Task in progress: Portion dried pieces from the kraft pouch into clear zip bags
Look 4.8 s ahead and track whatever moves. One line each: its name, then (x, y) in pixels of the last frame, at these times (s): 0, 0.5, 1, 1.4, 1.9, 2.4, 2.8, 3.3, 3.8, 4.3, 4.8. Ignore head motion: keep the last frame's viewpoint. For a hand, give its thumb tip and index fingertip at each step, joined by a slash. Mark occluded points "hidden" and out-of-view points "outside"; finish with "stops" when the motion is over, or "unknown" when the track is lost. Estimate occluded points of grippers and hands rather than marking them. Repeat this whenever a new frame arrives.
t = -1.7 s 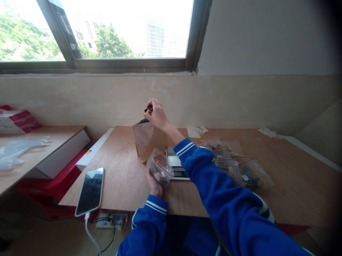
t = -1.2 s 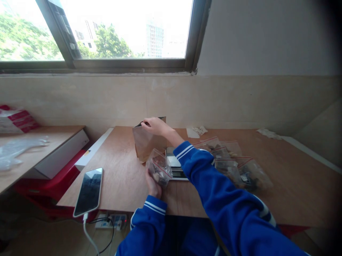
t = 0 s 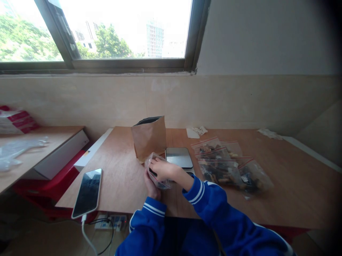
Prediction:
handful of dried pieces: hidden hidden hidden hidden (158, 164) (156, 165) (157, 160) (159, 156) (162, 157) (163, 152) (147, 114)
right hand: (155, 176)/(150, 170) (151, 178)/(149, 172) (159, 183)/(150, 171) (158, 180)/(154, 176) (154, 171)/(153, 169) (154, 172)/(150, 169) (157, 166)/(154, 163) (156, 162)/(153, 157) (157, 163)/(155, 157) (159, 149)/(160, 147) (148, 113)/(144, 112)

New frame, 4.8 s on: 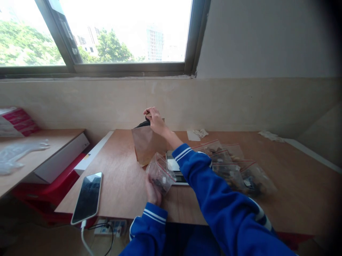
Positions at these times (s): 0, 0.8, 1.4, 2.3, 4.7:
left hand: (151, 172)/(156, 165) (150, 173)/(156, 167) (148, 174)/(153, 167) (144, 175)/(143, 166) (152, 170)/(151, 164)
right hand: (149, 116)/(145, 115) (143, 126)/(145, 129) (150, 124)/(150, 130) (164, 159)/(160, 159) unknown

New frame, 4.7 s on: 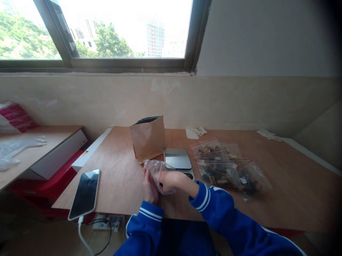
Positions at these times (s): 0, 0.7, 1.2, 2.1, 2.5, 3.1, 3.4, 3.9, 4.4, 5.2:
clear zip bag with red seal: (157, 176) (159, 173) (154, 172) (162, 157) (161, 159) (165, 160) (158, 159) (147, 159) stops
handful of dried pieces: hidden hidden hidden (170, 158) (165, 163) (167, 164) (165, 162) (157, 107) (154, 118) hidden
left hand: (149, 168)/(149, 162) (149, 168)/(151, 162) (148, 169)/(148, 164) (154, 168)/(157, 164) (154, 169)/(154, 163) (153, 169)/(153, 165) (150, 169)/(150, 169) (144, 172)/(145, 174) stops

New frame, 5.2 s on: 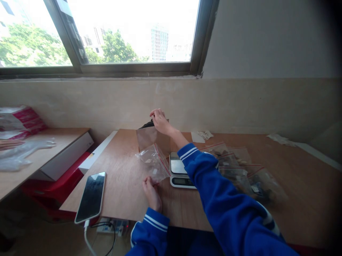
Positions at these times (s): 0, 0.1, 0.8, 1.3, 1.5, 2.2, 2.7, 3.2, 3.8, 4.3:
clear zip bag with red seal: (153, 164) (154, 165) (155, 165) (167, 166) (171, 171) (158, 177) (155, 178) (157, 187) stops
clear zip bag with red seal: (234, 179) (234, 179) (234, 179) (234, 179) (234, 179) (227, 179) (233, 183) (196, 181) (191, 186) (196, 176)
left hand: (149, 177)/(150, 178) (150, 177)/(150, 179) (149, 176)/(150, 178) (155, 178)/(156, 179) (153, 175)/(158, 175) (151, 171)/(144, 166) (161, 184)/(161, 175) (187, 182)/(190, 188) (182, 179)/(184, 184) (168, 173)/(166, 185)
right hand: (154, 117)/(150, 118) (152, 120)/(149, 122) (160, 135)/(158, 130) (176, 151)/(176, 154) (179, 156)/(178, 159) (217, 165)/(214, 164) (228, 169)/(226, 170) (190, 174)/(189, 177) (183, 181)/(181, 183) (205, 167)/(208, 179)

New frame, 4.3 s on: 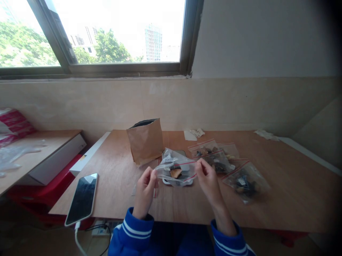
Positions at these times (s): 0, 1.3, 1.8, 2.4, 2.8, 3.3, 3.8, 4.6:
clear zip bag with red seal: (175, 170) (156, 171) (149, 168) (149, 168) (150, 168) (150, 169) (150, 168) (153, 163)
handful of dried pieces: hidden (155, 163) (154, 154) (142, 116) (143, 121) (141, 125) hidden hidden
left hand: (157, 171)/(156, 183) (151, 169)/(151, 165) (146, 168)/(151, 164) (146, 169)/(150, 166) (145, 170)/(150, 166) (145, 170)/(151, 167) (143, 169)/(150, 166) (153, 175)/(149, 161)
right hand: (193, 164)/(196, 174) (151, 171)/(149, 159) (152, 158)/(152, 152) (140, 118)/(139, 115) (141, 122)/(139, 120) (143, 126)/(139, 126) (148, 124)/(143, 127) (156, 174)/(153, 173)

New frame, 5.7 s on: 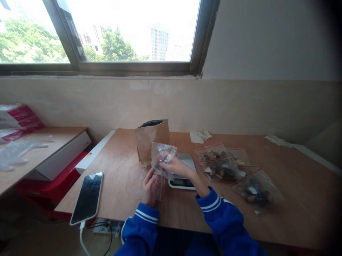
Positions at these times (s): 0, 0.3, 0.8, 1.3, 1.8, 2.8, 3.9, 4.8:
clear zip bag with red seal: (163, 161) (164, 162) (162, 166) (162, 166) (157, 166) (155, 167) (156, 169) hidden
handful of dried pieces: (162, 164) (165, 164) (163, 164) (167, 165) (162, 164) (156, 111) (152, 125) hidden
left hand: (156, 174)/(155, 167) (159, 175)/(155, 166) (156, 176)/(154, 174) (155, 175)/(153, 175) (150, 173)/(149, 169) (144, 175)/(144, 166) (145, 176)/(144, 166) unknown
right hand: (160, 164)/(157, 160) (160, 168)/(154, 160) (155, 176)/(153, 163) (158, 167)/(155, 162) (160, 161)/(157, 162) (152, 112)/(151, 109) (146, 125)/(150, 125) (145, 127)/(153, 127)

